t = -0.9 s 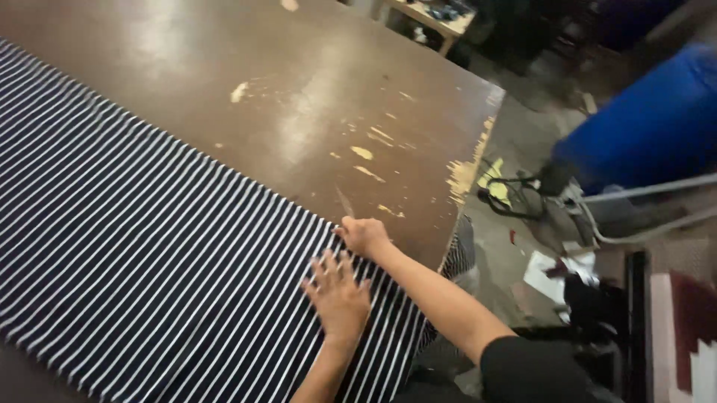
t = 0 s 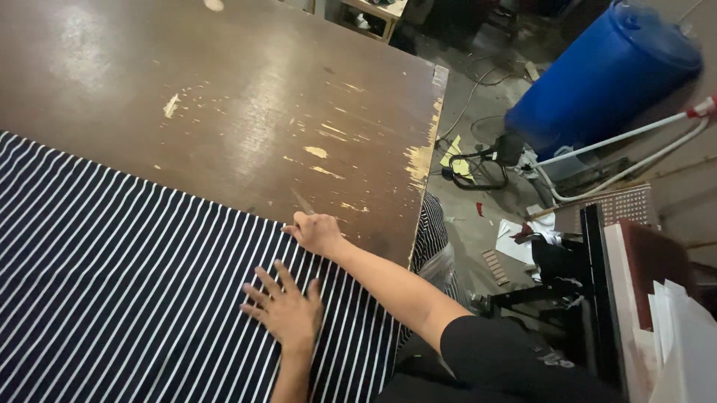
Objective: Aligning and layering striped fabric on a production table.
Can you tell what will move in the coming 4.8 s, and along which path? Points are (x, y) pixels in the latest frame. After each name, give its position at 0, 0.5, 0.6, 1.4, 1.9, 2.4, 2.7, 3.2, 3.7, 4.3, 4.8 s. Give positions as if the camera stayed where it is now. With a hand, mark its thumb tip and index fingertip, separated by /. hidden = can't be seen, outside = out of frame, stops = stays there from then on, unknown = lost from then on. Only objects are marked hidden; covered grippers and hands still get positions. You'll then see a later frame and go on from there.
navy and white striped fabric: (157, 285) (157, 283) (155, 284) (149, 288) (159, 289) (208, 269) (222, 274) (240, 279) (253, 281) (253, 285) (251, 277)
left hand: (318, 278)/(278, 259) (308, 277)/(269, 262) (299, 279)/(265, 266) (276, 295)/(256, 263) (291, 275)/(256, 256) (385, 293)/(363, 262) (395, 299)/(374, 268) (388, 295)/(371, 268) (392, 298)/(379, 270) (397, 310)/(387, 280) (400, 314)/(381, 281)
right hand: (282, 227)/(300, 224) (286, 223)/(304, 224) (284, 224)/(303, 225) (287, 230)/(307, 225) (370, 259)/(390, 262) (373, 259)/(387, 254) (387, 267)/(399, 257) (388, 257)/(393, 257) (389, 258)/(390, 246) (375, 256)/(386, 245) (363, 248)/(376, 248)

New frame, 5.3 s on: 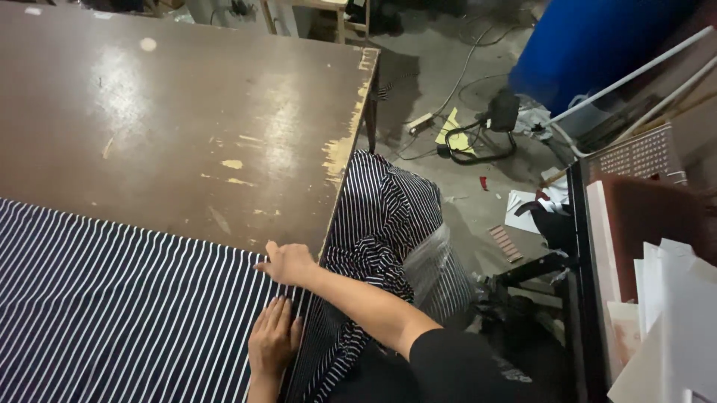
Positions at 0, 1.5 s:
navy and white striped fabric: (118, 311) (137, 359)
left hand: (295, 316)/(286, 300) outside
right hand: (256, 263)/(275, 253) (260, 248)/(262, 234)

